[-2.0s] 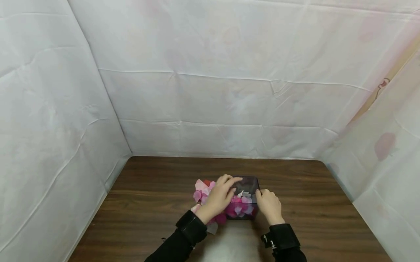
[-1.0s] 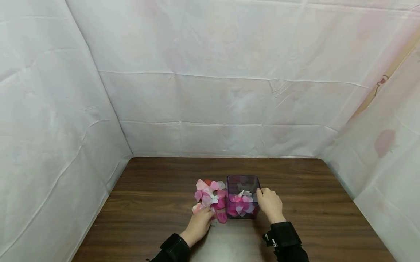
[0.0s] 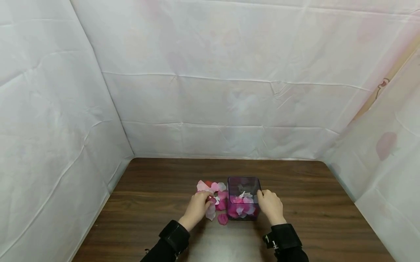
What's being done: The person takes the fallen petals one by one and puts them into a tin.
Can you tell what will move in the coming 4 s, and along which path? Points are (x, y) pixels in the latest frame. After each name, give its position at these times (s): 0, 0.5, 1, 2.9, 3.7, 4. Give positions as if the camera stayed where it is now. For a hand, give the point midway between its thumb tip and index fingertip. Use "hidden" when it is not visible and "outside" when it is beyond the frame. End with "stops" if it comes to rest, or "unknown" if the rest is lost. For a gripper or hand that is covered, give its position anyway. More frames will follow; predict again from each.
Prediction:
deep pink petal: (211, 199) (211, 193) (226, 179) hidden hidden hidden
left hand: (212, 202) (213, 196) (227, 182) unknown

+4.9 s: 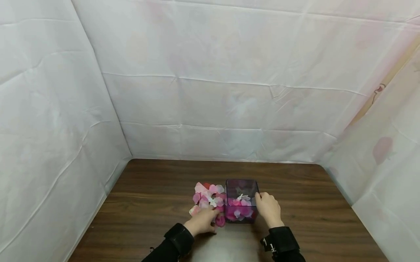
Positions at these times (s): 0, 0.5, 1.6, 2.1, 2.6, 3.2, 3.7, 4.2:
magenta petal: (220, 221) (219, 222) (246, 190) hidden hidden hidden hidden hidden
pale pink petal: hidden hidden hidden hidden hidden (202, 203) (218, 181) (249, 195)
left hand: (216, 228) (214, 225) (240, 192) (228, 190) (201, 207) (201, 206) (219, 184) (248, 195)

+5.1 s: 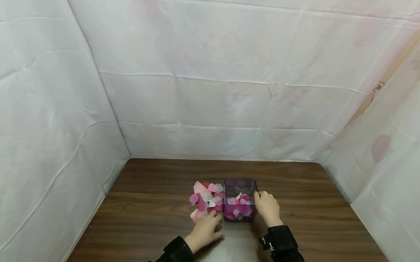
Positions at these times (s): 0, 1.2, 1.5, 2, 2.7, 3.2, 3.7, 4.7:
white petal: hidden (209, 196) (223, 181) (246, 197) hidden hidden hidden hidden
rose pink petal: hidden hidden hidden hidden hidden (195, 199) (194, 197) (205, 187)
left hand: (222, 231) (212, 206) (224, 184) (246, 196) (212, 196) (197, 211) (199, 204) (205, 192)

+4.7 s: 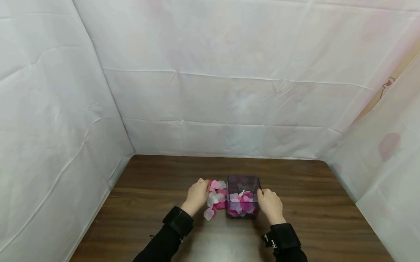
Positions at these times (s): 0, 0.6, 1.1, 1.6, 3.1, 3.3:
rose pink petal: (207, 184) (245, 187) (249, 206) (249, 206) hidden hidden
pale lilac petal: (209, 214) (209, 214) (209, 214) (211, 209) (243, 190) hidden
left hand: (208, 189) (246, 187) (226, 185) (211, 217) (246, 194) (249, 192)

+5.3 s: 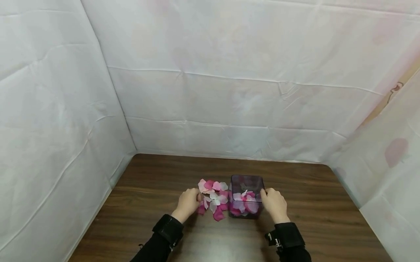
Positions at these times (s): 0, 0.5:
pink petal: (199, 195) (203, 183)
left hand: (198, 202) (203, 191)

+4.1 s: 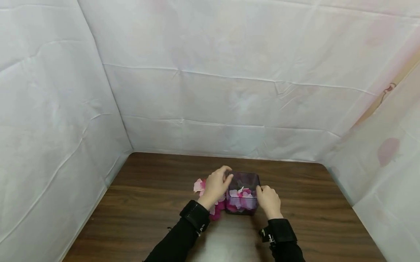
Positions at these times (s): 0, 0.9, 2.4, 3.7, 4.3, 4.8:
whitish pink petal: hidden (212, 204) (248, 193) stops
bright pink petal: hidden hidden hidden (205, 187) (234, 178) hidden
left hand: (231, 175) (210, 209) (215, 187) (207, 187) (237, 179) (237, 182)

